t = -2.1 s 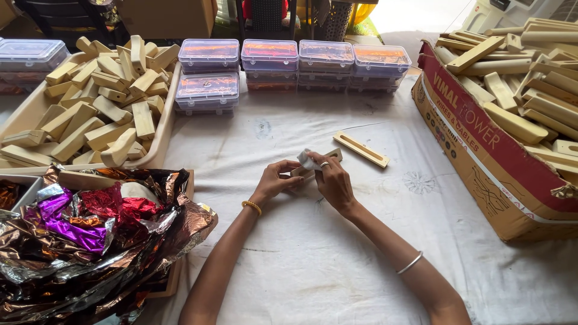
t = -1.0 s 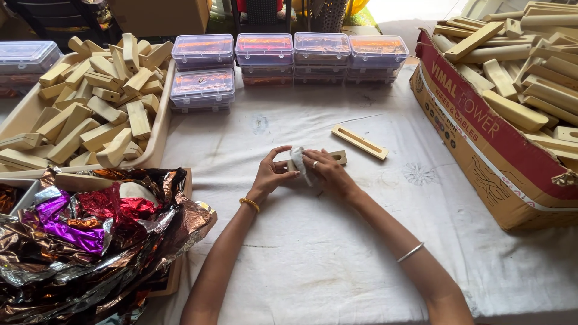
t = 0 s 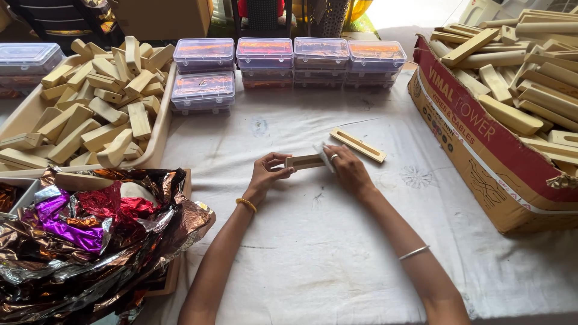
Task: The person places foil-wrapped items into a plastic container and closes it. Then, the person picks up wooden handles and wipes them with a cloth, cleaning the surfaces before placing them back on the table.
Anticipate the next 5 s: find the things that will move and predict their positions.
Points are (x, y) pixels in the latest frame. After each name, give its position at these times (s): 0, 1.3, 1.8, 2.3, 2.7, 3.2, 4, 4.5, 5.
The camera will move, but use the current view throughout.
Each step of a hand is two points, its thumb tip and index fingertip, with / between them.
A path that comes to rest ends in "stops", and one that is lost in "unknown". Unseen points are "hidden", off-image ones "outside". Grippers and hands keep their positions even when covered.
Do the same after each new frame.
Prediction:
slotted wooden handle: (312, 161) (316, 170) (315, 170) (308, 164) (311, 164) (325, 165) (325, 169) (313, 164) (316, 165)
small grey wiping cloth: (324, 156) (312, 169) (311, 168) (316, 153) (323, 163) (289, 167) (290, 167) (332, 157) (299, 167)
right hand: (328, 162)/(322, 147) (313, 171)/(313, 159) (313, 170)/(313, 158) (315, 162)/(320, 148) (326, 164)/(321, 152) (300, 178)/(293, 161) (307, 169)/(294, 159) (337, 161)/(332, 154) (313, 169)/(301, 158)

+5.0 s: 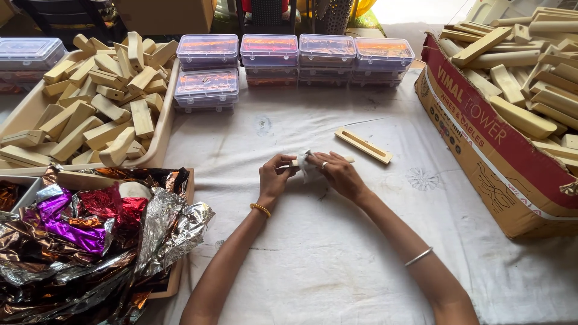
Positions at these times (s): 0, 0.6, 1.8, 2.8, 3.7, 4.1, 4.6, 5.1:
small grey wiping cloth: (305, 164) (316, 164) (327, 163) (339, 154) (327, 163) (310, 171) (337, 160) (334, 150)
left hand: (294, 166)/(295, 158) (296, 166)/(294, 155) (299, 168)/(298, 157) (300, 173)/(292, 144) (299, 176)/(291, 145) (299, 175)/(292, 141) (296, 168)/(296, 157) (302, 168)/(300, 156)
right hand: (319, 167)/(308, 155) (324, 165)/(316, 154) (338, 165)/(322, 150) (354, 158)/(337, 147) (340, 161)/(326, 157) (322, 173)/(310, 158) (345, 161)/(335, 148) (332, 162)/(330, 145)

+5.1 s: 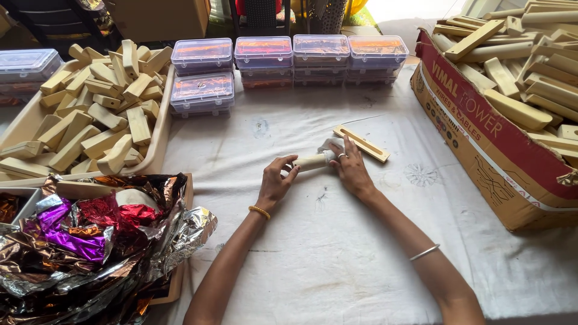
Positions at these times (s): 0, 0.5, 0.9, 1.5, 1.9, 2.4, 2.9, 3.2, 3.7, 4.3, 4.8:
small grey wiping cloth: (331, 149) (308, 152) (329, 150) (335, 151) (341, 145) (340, 142) (337, 140) (337, 141) (314, 163) (320, 161) (330, 159)
left hand: (300, 168)/(297, 155) (302, 170)/(296, 155) (307, 171)/(295, 167) (309, 169)/(303, 181) (308, 165)/(307, 181) (312, 170)/(309, 178) (312, 172)/(305, 172) (310, 170)/(305, 167) (295, 161)/(297, 163) (289, 157)/(298, 166) (294, 158)/(302, 167)
right hand: (329, 161)/(327, 144) (326, 165)/(316, 150) (336, 163)/(331, 142) (342, 152)/(336, 146) (358, 142)/(346, 142) (346, 148)/(341, 136) (348, 142)/(342, 152) (345, 145)/(339, 143) (321, 163)/(323, 157) (321, 168)/(324, 163) (328, 165)/(329, 160)

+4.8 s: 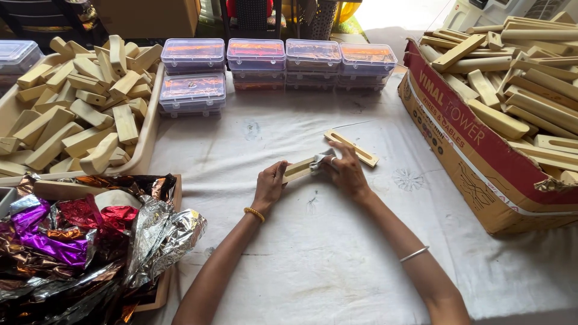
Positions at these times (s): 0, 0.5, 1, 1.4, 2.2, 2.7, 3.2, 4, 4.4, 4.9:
small grey wiping cloth: (321, 162) (294, 171) (292, 171) (300, 165) (300, 166) (293, 166) (312, 165) (306, 168) (320, 163) (300, 173)
left hand: (285, 162)/(293, 170) (287, 165)/(291, 172) (283, 161)/(290, 173) (297, 170)/(293, 174) (303, 182)/(290, 169) (302, 179)/(279, 148) (302, 183)/(275, 145) (301, 183)/(279, 145) (303, 181)/(298, 163) (298, 181)/(298, 163)
right hand: (318, 168)/(319, 163) (304, 174)/(302, 169) (296, 180)/(293, 172) (308, 170)/(298, 162) (305, 169)/(303, 161) (305, 171)/(298, 162) (318, 168)/(312, 158) (312, 169)/(307, 164) (325, 163)/(324, 159) (311, 176)/(305, 170)

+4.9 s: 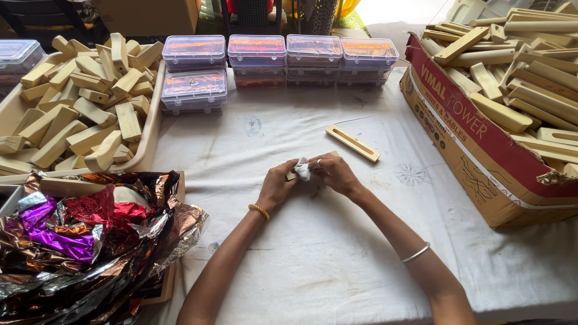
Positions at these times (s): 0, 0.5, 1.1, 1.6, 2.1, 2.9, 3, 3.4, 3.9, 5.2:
small grey wiping cloth: (303, 169) (315, 162) (322, 158) (296, 171) (309, 155) (300, 163) (292, 171) (323, 152) (297, 168) (320, 150)
left hand: (301, 177)/(301, 159) (305, 180)/(299, 159) (306, 183)/(295, 151) (298, 178)/(290, 147) (295, 178)/(291, 149) (297, 179)/(292, 150) (296, 181)/(293, 150) (303, 178)/(299, 158) (300, 179)/(299, 157) (301, 172)/(298, 152)
right hand: (314, 171)/(308, 165) (329, 163)/(322, 158) (330, 162)/(325, 156) (307, 176)/(303, 170) (312, 164)/(310, 154) (293, 185)/(310, 157) (287, 192)/(299, 164) (315, 164)/(323, 150) (300, 181)/(306, 167) (321, 165)/(318, 148)

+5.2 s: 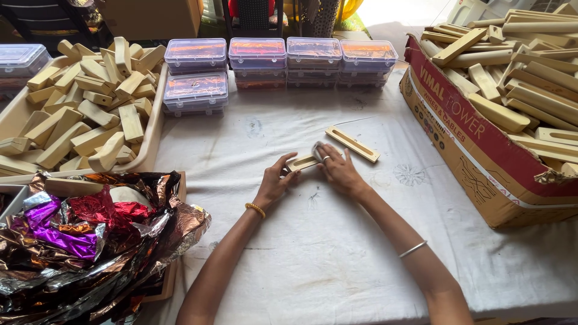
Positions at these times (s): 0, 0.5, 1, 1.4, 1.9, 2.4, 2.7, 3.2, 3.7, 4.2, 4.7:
slotted wooden handle: (309, 162) (315, 162) (311, 162) (316, 162) (312, 164) (320, 163) (310, 166) (312, 156) (314, 160) (309, 160) (308, 160)
small grey wiping cloth: (319, 152) (301, 163) (334, 154) (304, 160) (328, 156) (297, 166) (318, 156) (341, 153) (341, 156) (341, 148) (339, 149)
left hand: (300, 174)/(297, 154) (292, 163)/(294, 160) (297, 171)/(296, 161) (290, 161)/(290, 153) (302, 178)/(299, 163) (301, 172)/(299, 166) (301, 176)/(298, 165) (296, 166)/(293, 154) (299, 167)/(294, 155) (292, 162)/(292, 156) (286, 158)/(289, 156)
right hand: (319, 167)/(317, 149) (307, 171)/(306, 153) (337, 162)/(329, 151) (316, 167)/(307, 155) (329, 167)/(324, 153) (309, 173)/(302, 159) (323, 170)/(322, 152) (341, 149)/(337, 155) (344, 147)/(337, 159) (335, 153)/(337, 140) (335, 154)/(335, 150)

